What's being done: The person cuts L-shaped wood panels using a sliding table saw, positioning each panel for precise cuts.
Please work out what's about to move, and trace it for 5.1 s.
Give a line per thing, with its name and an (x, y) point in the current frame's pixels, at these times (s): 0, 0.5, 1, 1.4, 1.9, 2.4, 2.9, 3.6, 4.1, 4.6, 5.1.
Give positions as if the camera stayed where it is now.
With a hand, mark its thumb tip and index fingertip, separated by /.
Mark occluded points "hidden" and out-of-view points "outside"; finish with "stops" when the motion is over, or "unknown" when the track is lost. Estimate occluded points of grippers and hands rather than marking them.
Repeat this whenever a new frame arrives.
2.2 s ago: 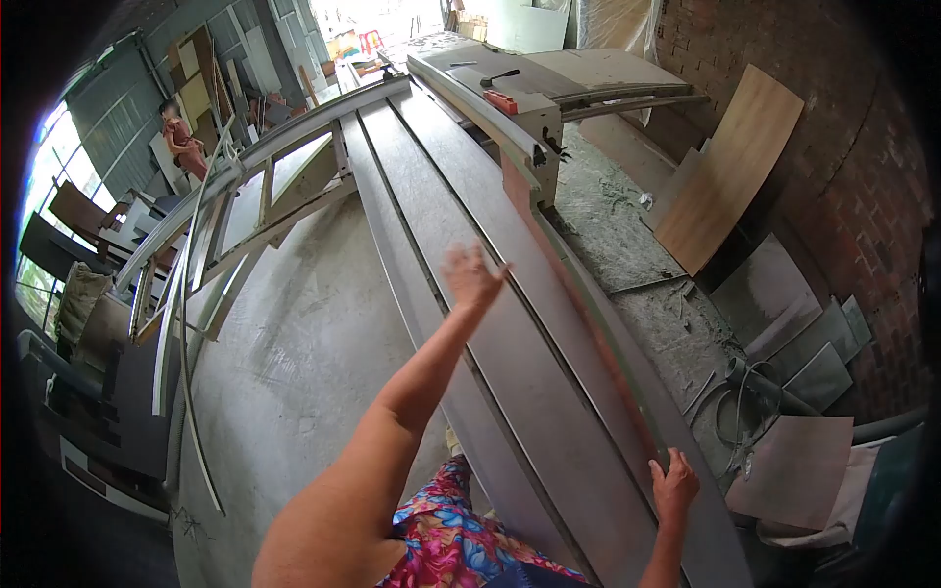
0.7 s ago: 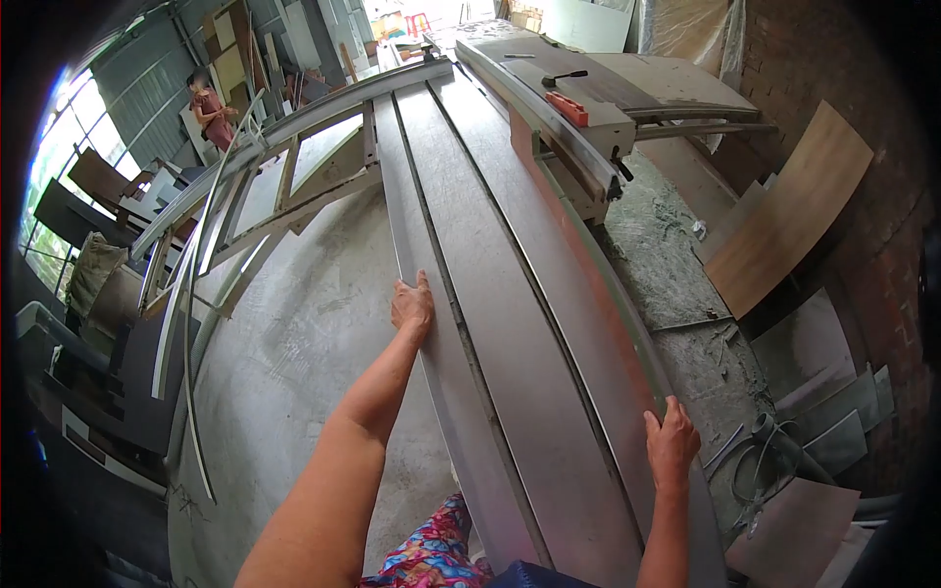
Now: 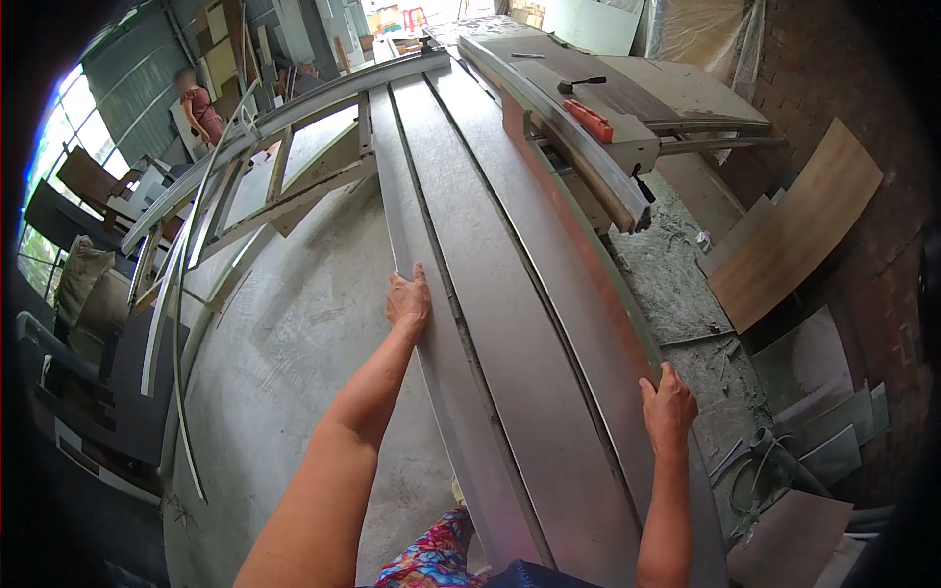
L-shaped reddish-brown wood panel: (588, 240) (565, 221) (550, 223) (533, 207) (505, 156) (489, 128) (472, 107) (455, 84) (449, 81) (449, 74) (450, 72)
grooved metal sliding table of the saw: (500, 294) (499, 301) (494, 306) (479, 281) (465, 249) (456, 229) (450, 217) (453, 201) (452, 200) (442, 202) (425, 189)
left hand: (419, 265)/(396, 277) (410, 241)/(387, 254) (403, 239)/(380, 249) (399, 237)/(380, 249) (389, 200)/(371, 214) (383, 171)/(366, 184) (377, 151)/(362, 163) (371, 136)/(358, 149) (369, 130)/(356, 143) (374, 134)/(359, 136) (382, 111)/(365, 98)
right hand: (647, 383)/(665, 369) (619, 336)/(635, 327) (596, 325)/(612, 319) (581, 308)/(597, 299) (552, 245)/(567, 235) (528, 199)/(540, 191) (506, 165)/(517, 157) (485, 126)/(491, 118) (477, 118)/(483, 109) (478, 111)/(483, 103) (476, 110)/(482, 102)

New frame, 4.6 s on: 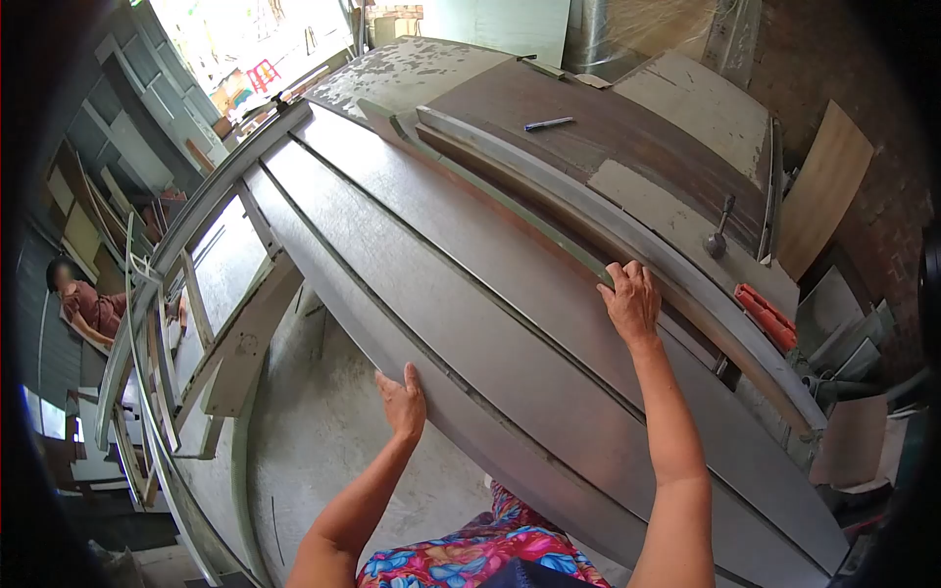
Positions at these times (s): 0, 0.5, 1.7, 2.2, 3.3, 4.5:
L-shaped reddish-brown wood panel: (503, 203) (491, 189) (432, 158) (420, 149) (385, 141) (369, 137)
grooved metal sliding table of the saw: (478, 338) (442, 324) stops
left hand: (411, 365)/(373, 366) (381, 296)/(334, 280) (367, 117)/(362, 99) (362, 111)/(356, 99) (323, 112)/(326, 101) (342, 119)/(323, 121)
right hand: (605, 286)/(617, 275) (595, 280)/(606, 267) (531, 240)/(537, 227) (496, 218)/(501, 204) (418, 153)/(417, 149) (389, 145)/(395, 144)

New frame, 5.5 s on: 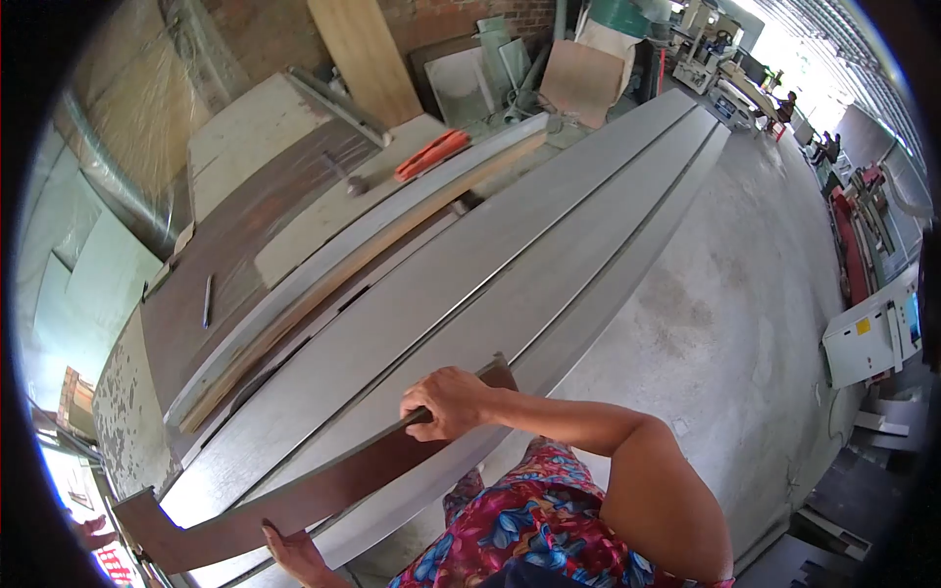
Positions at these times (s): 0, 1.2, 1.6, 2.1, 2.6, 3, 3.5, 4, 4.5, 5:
L-shaped reddish-brown wood panel: (331, 485) (585, 277) (577, 236) (576, 193) (566, 197) (553, 197) (550, 194) (535, 189) stops
grooved metal sliding table of the saw: (470, 326) (470, 326) (470, 326) (470, 326) (470, 326) (470, 326) (470, 326) (470, 326) (546, 259) (595, 233)
left hand: (260, 531)/(258, 508) (573, 292)/(571, 290) (595, 239)/(595, 250) (643, 232)/(639, 236) (621, 156)/(594, 187) (602, 165)/(579, 184) (594, 177)/(573, 182) (614, 302)/(617, 331) (597, 313)/(592, 336) (592, 321)/(585, 337)
right hand: (417, 431)/(413, 414) (680, 243)/(665, 216) (662, 201)/(648, 180) (648, 163)/(633, 140) (627, 147)/(627, 137) (628, 158)/(629, 145) (620, 160)/(619, 146) (606, 158)/(605, 143) (604, 158)/(600, 143) (650, 139)/(646, 123)

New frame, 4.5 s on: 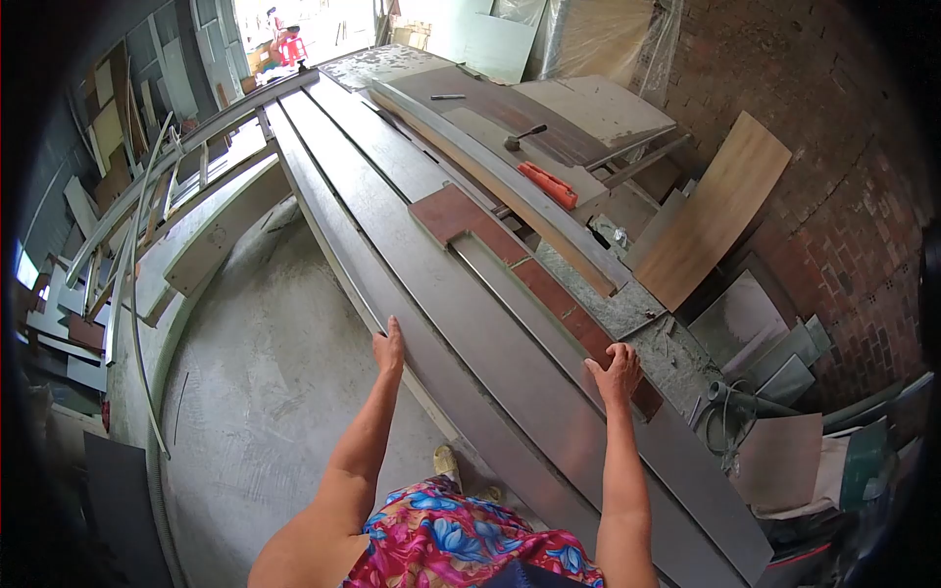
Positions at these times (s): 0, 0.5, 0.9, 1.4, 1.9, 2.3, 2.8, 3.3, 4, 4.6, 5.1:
L-shaped reddish-brown wood panel: (544, 287) (769, 539) stops
grooved metal sliding table of the saw: (470, 309) (468, 315) (489, 333) (529, 380) (576, 439) (597, 463) (606, 472) (598, 454) (622, 484) (622, 486) (628, 499)
left hand: (392, 317)/(383, 334) (385, 311)/(387, 333) (397, 330)/(400, 350) (444, 388)/(440, 403) (502, 454)/(488, 460) (546, 500)/(545, 509) (597, 545)/(591, 555) (555, 503)/(545, 503) (540, 495)/(538, 502) (567, 521)/(566, 525) (575, 532)/(568, 540)
right hand: (592, 365)/(611, 353) (663, 475)/(690, 471) (676, 487)/(700, 483) (702, 520)/(722, 513) (726, 549)/(742, 541) (740, 564)/(752, 558) (725, 556)/(743, 550) outside outside outside outside

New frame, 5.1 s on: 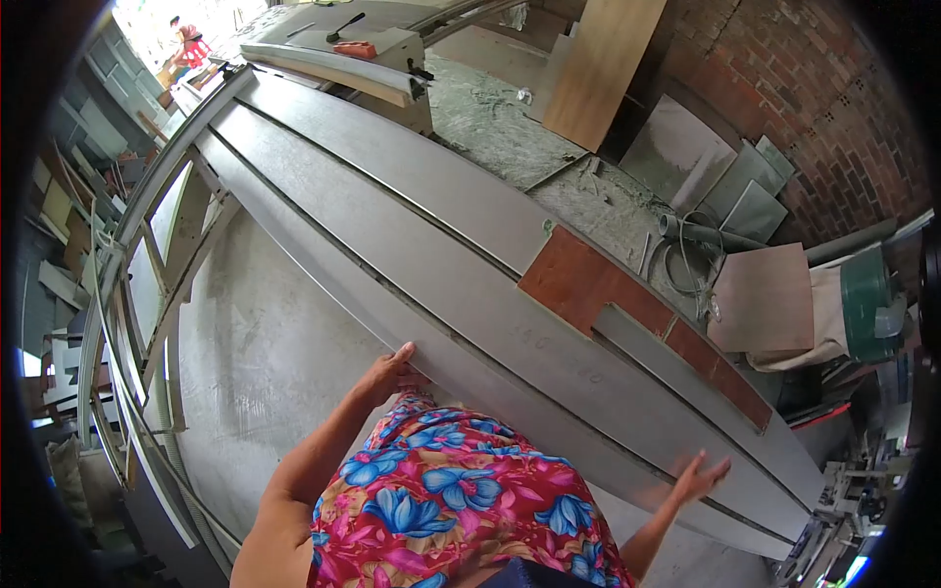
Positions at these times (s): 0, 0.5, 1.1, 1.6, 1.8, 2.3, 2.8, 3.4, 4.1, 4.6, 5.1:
L-shaped reddish-brown wood panel: (657, 316) (654, 327) (584, 300) (515, 247) (502, 232) (494, 213) (480, 216) (485, 223) (466, 214) (460, 207) (466, 177)
grooved metal sliding table of the saw: (470, 301) (407, 248) stops
left hand: (409, 344)/(425, 364) (458, 361)/(437, 365) (508, 286)/(465, 242) (487, 211)/(422, 181) (469, 182)/(400, 164) (464, 179)/(406, 151) (441, 180)/(382, 159) (429, 167)/(374, 145) (406, 161)/(364, 152) (392, 172)/(398, 188) (422, 203)/(426, 214)
right hand: (705, 452)/(731, 455) (667, 362)/(697, 334) (630, 331)/(641, 318) (563, 296)/(570, 277) (552, 285)/(557, 265) (651, 373)/(660, 357) (634, 372)/(641, 351) (621, 357)/(633, 345) (603, 350)/(609, 325) (593, 366)/(604, 325) (596, 325)/(605, 287)

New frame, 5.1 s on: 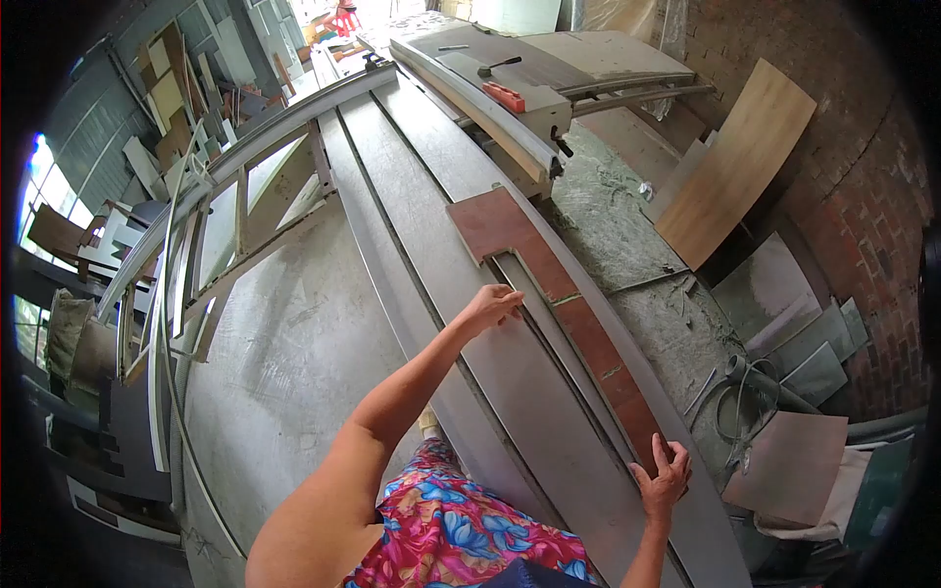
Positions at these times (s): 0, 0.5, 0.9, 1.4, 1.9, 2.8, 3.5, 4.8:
L-shaped reddish-brown wood panel: (581, 320) (581, 322) (578, 296) (574, 288) (563, 272) (532, 237) (510, 202) (452, 142)
grooved metal sliding table of the saw: (500, 338) (500, 338) (482, 305) (478, 291) (466, 273) (439, 245) (415, 211) (374, 158)
left hand: (522, 291)/(521, 302) (402, 271)/(368, 260) (396, 268)/(361, 276) (396, 267)/(366, 279) (396, 265)/(368, 279) (387, 251)/(362, 263) (380, 235)/(358, 249) (364, 199)/(346, 212)
right hand: (633, 468)/(657, 437) (641, 475)/(670, 451) (643, 445)/(670, 420) (641, 436)/(667, 409) (634, 425)/(658, 396) (605, 375)/(628, 346) (575, 311)/(591, 284) (505, 214)/(513, 191)

